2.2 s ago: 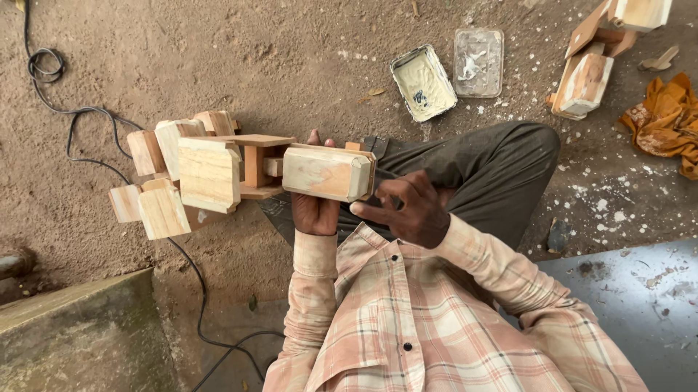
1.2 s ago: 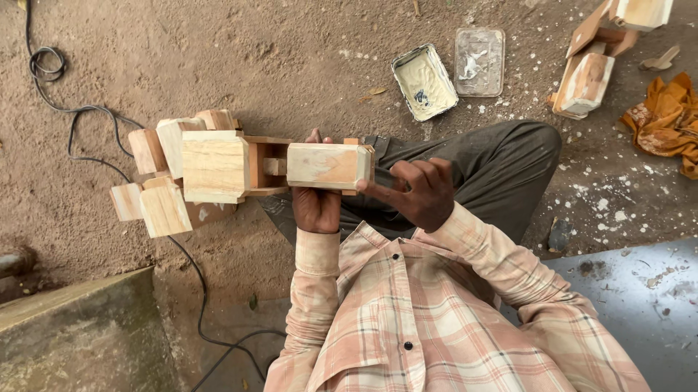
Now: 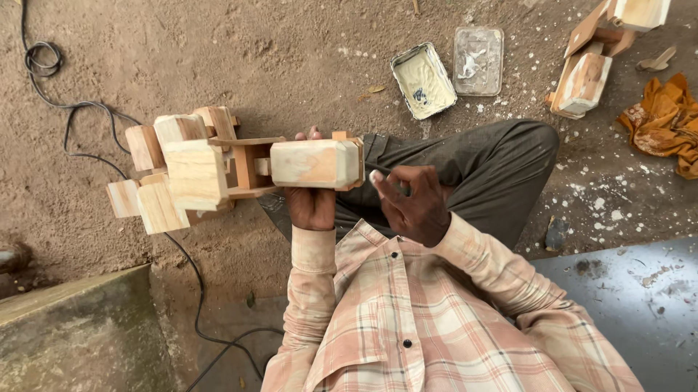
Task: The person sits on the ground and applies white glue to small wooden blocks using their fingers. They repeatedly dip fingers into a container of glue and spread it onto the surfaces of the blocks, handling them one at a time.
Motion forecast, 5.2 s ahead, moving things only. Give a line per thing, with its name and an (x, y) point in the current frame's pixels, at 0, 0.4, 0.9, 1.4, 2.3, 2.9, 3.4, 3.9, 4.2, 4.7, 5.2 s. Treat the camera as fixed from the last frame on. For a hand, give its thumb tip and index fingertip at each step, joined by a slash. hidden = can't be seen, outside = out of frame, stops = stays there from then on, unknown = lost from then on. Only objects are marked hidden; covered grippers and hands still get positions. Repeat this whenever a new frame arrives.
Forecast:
wooden toy truck body: (262, 168) (257, 163) (250, 173) (250, 182) (258, 192) (276, 194) (294, 194) (316, 170) (307, 157) (286, 152) (311, 110)
left hand: (284, 162)/(297, 136) (281, 161)/(294, 135) (272, 163)/(278, 136) (272, 173)/(277, 137) (294, 180)/(283, 143) (318, 178)/(305, 138) (325, 171)/(325, 132) (302, 171)/(331, 137) (310, 160)/(326, 139) (288, 156)/(302, 132) (327, 150)/(322, 135)
right hand: (385, 190)/(372, 174) (353, 204)/(350, 179) (344, 234)/(341, 197) (363, 228)/(367, 181) (369, 289)/(353, 245) (385, 268)/(356, 221) (384, 249)/(360, 192) (370, 237)/(353, 179) (398, 227)/(393, 174) (407, 198)/(409, 161) (417, 163)/(425, 135)

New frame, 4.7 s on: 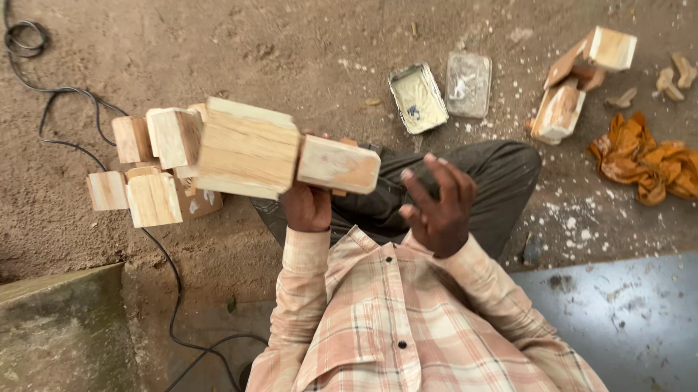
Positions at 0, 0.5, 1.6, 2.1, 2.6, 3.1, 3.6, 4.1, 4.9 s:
wooden toy truck body: (286, 155) (312, 117) (337, 119) (363, 126) (373, 127) (378, 114) (377, 132) (378, 137) (336, 143)
left hand: (287, 159)/(303, 137) (324, 157)/(320, 142) (345, 156)/(331, 132) (369, 178)/(347, 143) (387, 181)/(364, 146) (372, 172)/(359, 160) (385, 178)/(362, 142) (386, 181)/(364, 146) (351, 181)/(334, 156)
right hand: (403, 206)/(407, 172) (413, 175)/(422, 148) (439, 165)/(449, 143) (464, 126)/(507, 78) (378, 156)/(401, 92) (347, 199)/(334, 137) (432, 124)/(450, 71) (413, 108)/(403, 84) (457, 117)/(455, 103)

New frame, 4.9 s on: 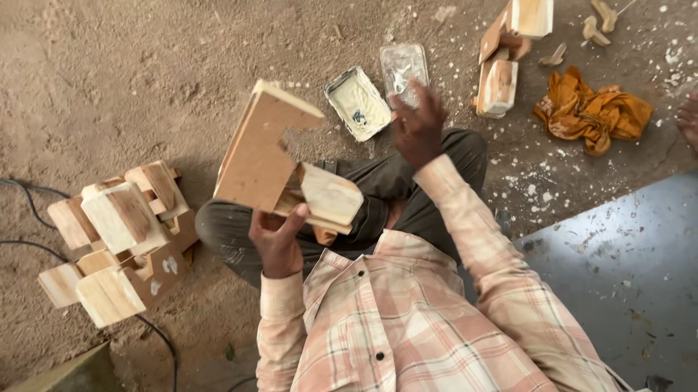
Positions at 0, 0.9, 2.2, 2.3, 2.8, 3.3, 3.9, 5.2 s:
wooden toy truck body: (279, 174) (271, 179) (299, 167) (300, 165) (301, 165) (301, 156) stops
left hand: (304, 208)/(281, 187) (295, 217)/(273, 198) (320, 208)/(290, 180) (322, 208)/(292, 180) (322, 207)/(292, 178) (326, 206)/(297, 178) (328, 206)/(293, 175) (296, 185)/(242, 181)
right hand: (397, 111)/(391, 97) (381, 124)/(372, 115) (324, 126)/(293, 128) (325, 125)/(293, 128) (327, 128)/(297, 130) (319, 169)/(287, 174) (303, 185)/(283, 179) (393, 173)/(395, 162)

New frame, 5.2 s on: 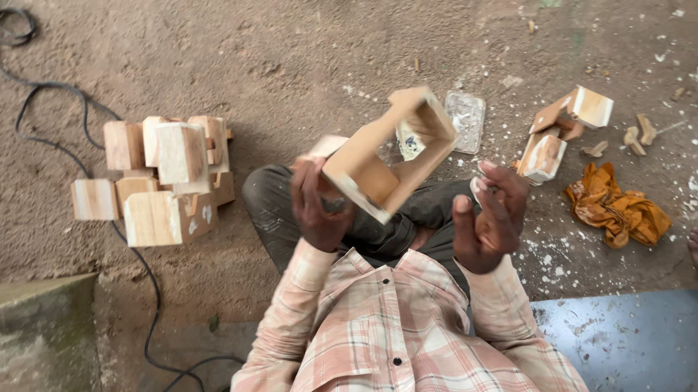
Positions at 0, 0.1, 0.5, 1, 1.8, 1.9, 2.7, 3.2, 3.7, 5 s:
wooden toy truck body: (376, 155) (367, 158) (358, 174) (350, 183) (354, 175) (356, 176) (356, 176) (358, 175) (354, 175) (297, 142)
left hand: (357, 182)/(318, 160) (345, 179)/(321, 171) (331, 184)/(341, 195) (329, 194)/(344, 213) (351, 207)/(352, 208) (351, 212)/(356, 210) (351, 210)/(361, 209) (357, 211)/(365, 203) (348, 209)/(359, 202) (294, 207)/(294, 150)
right hand: (462, 197)/(476, 186) (474, 205)/(491, 194) (427, 219)/(424, 203) (409, 258)/(426, 209) (393, 261)/(390, 243) (402, 255)/(394, 246) (396, 253)/(400, 248) (406, 248)/(401, 252) (407, 260)/(426, 232) (456, 194)/(451, 166)

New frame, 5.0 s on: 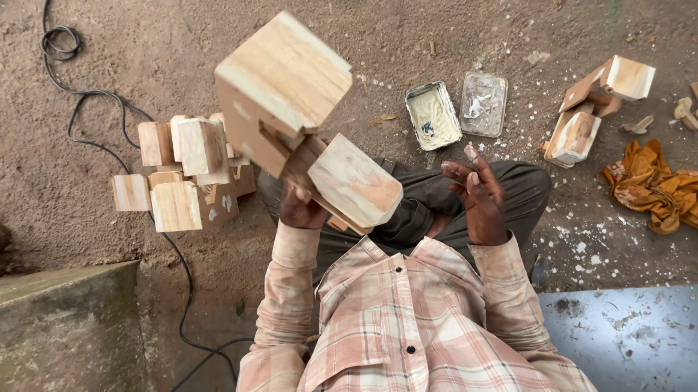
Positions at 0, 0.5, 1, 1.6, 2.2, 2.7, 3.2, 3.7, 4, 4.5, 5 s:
wooden toy truck body: (308, 131) (324, 124) (326, 127) (371, 139) (375, 140) (376, 139) (373, 139) (337, 170) (333, 175) (333, 172) (369, 154)
left hand: (305, 194)/(306, 139) (294, 162)/(350, 146) (300, 155)/(357, 151) (325, 168)/(378, 161) (332, 173)/(365, 163) (334, 172)/(339, 149) (336, 175)/(343, 152) (305, 198)/(337, 187) (303, 204)/(334, 192) (303, 202)/(334, 190) (329, 194)/(351, 186)
right hand: (475, 178)/(470, 150) (460, 187)/(461, 158) (449, 195)/(452, 165) (442, 166)/(470, 114) (399, 249)/(398, 210) (415, 249)/(409, 200) (428, 270)/(406, 217) (454, 146)/(452, 132) (456, 148)/(444, 130) (450, 144)/(436, 135) (426, 203)/(414, 206)

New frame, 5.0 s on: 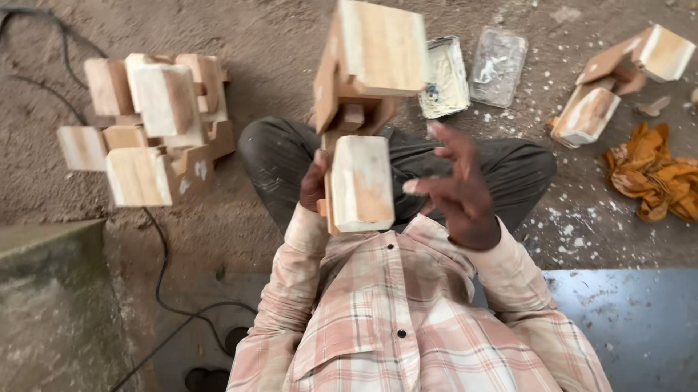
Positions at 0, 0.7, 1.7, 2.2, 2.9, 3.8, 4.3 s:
wooden toy truck body: (364, 115) (366, 120) (363, 116) (349, 106) (368, 73) (380, 112) (395, 125)
left hand: (317, 158)/(342, 150) (318, 158)/(350, 145) (320, 159)/(348, 145) (341, 112)/(366, 103) (371, 64)/(395, 54) (333, 143)/(369, 119) (343, 134)/(385, 127)
right hand: (427, 185)/(414, 190) (405, 218)/(375, 225) (403, 205)/(370, 219) (398, 210)/(385, 211) (408, 201)/(408, 202) (467, 196)/(531, 160) (438, 139)/(560, 13)

